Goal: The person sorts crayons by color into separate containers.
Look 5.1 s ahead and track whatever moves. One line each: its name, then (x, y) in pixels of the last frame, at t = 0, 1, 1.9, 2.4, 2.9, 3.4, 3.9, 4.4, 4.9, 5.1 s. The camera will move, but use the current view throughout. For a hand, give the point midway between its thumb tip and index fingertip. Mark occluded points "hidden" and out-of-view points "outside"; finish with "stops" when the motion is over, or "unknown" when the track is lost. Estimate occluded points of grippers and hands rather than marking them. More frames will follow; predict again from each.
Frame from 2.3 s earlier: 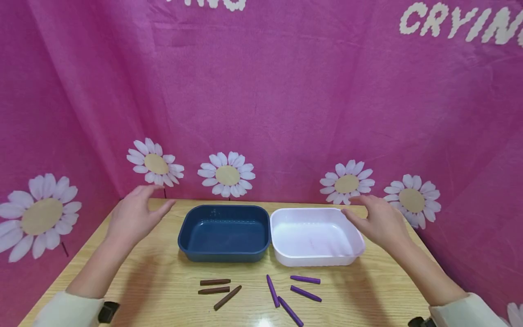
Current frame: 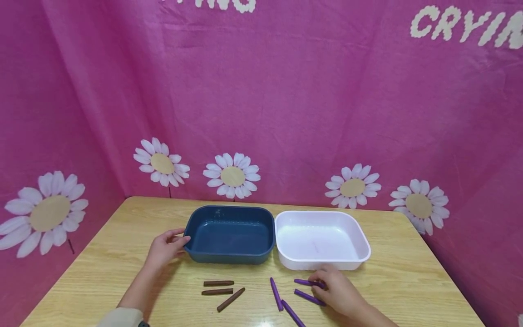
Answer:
purple crayon: (309, 282) (303, 272) (271, 251) (252, 248) (245, 243) (238, 245) hidden hidden hidden hidden
right hand: (311, 279) (305, 269) (274, 248) (259, 245) (251, 241) (244, 242) (243, 240) (248, 237) (263, 247) (271, 255)

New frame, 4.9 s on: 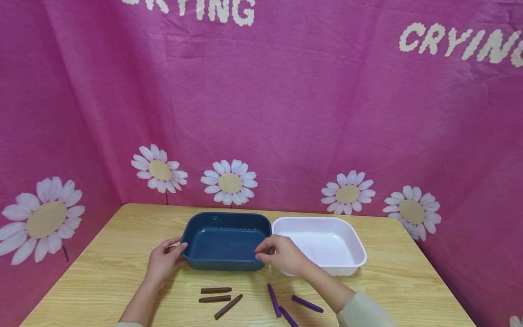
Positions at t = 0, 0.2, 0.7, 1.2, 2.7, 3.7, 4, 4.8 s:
purple crayon: (307, 303) (307, 303) (307, 303) (305, 302) (294, 277) (278, 258) (274, 255) (253, 248)
right hand: (260, 252) (269, 260) (293, 280) (306, 296) (296, 273) (280, 256) (277, 253) (256, 245)

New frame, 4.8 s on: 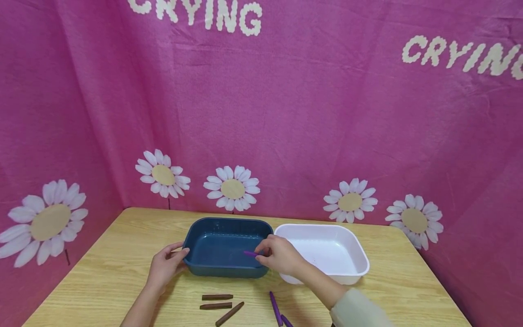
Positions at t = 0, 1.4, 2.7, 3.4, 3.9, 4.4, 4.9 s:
purple crayon: (257, 254) (238, 257) stops
right hand: (260, 252) (243, 254) (251, 250) (265, 261) (281, 284) (293, 307) (295, 319)

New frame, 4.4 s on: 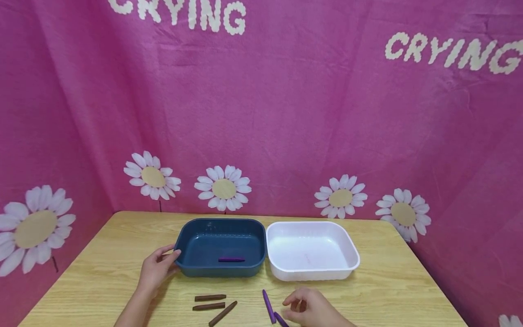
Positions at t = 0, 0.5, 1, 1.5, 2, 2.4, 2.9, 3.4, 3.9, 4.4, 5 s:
purple crayon: (281, 321) (281, 321) (287, 317) (291, 296) (282, 277) (273, 265) (262, 254) (249, 249) (242, 246) (238, 243) (232, 245)
right hand: (285, 304) (288, 315) (289, 314) (289, 293) (284, 273) (274, 262) (266, 251) (252, 247) (246, 242) (242, 241) (236, 243)

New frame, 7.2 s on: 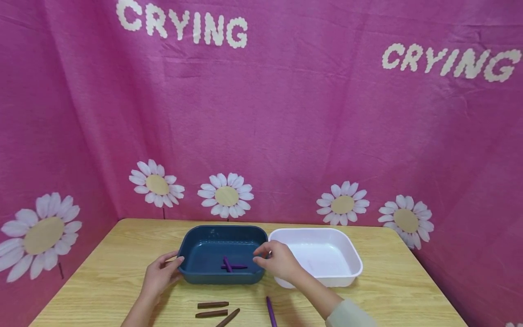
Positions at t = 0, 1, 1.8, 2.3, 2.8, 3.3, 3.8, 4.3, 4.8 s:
purple crayon: (271, 312) (271, 312) (271, 312) (271, 312) (271, 310) (270, 301) (270, 287) (266, 277) (267, 264)
right hand: (257, 254) (274, 276) (275, 299) (271, 305) (273, 307) (271, 298) (271, 285) (269, 275) (270, 261)

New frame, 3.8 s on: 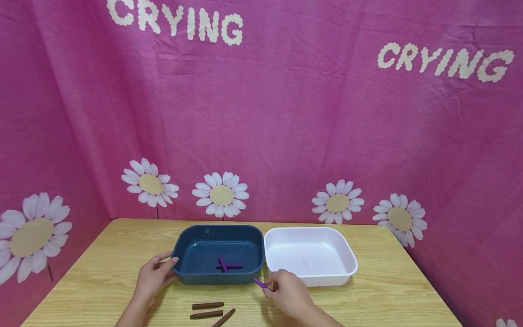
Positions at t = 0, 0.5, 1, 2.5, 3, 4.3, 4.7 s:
purple crayon: (266, 287) (262, 277) (263, 264) (235, 250) (231, 250) hidden (239, 248)
right hand: (267, 285) (265, 274) (266, 260) (240, 248) (235, 248) (234, 243) (247, 240)

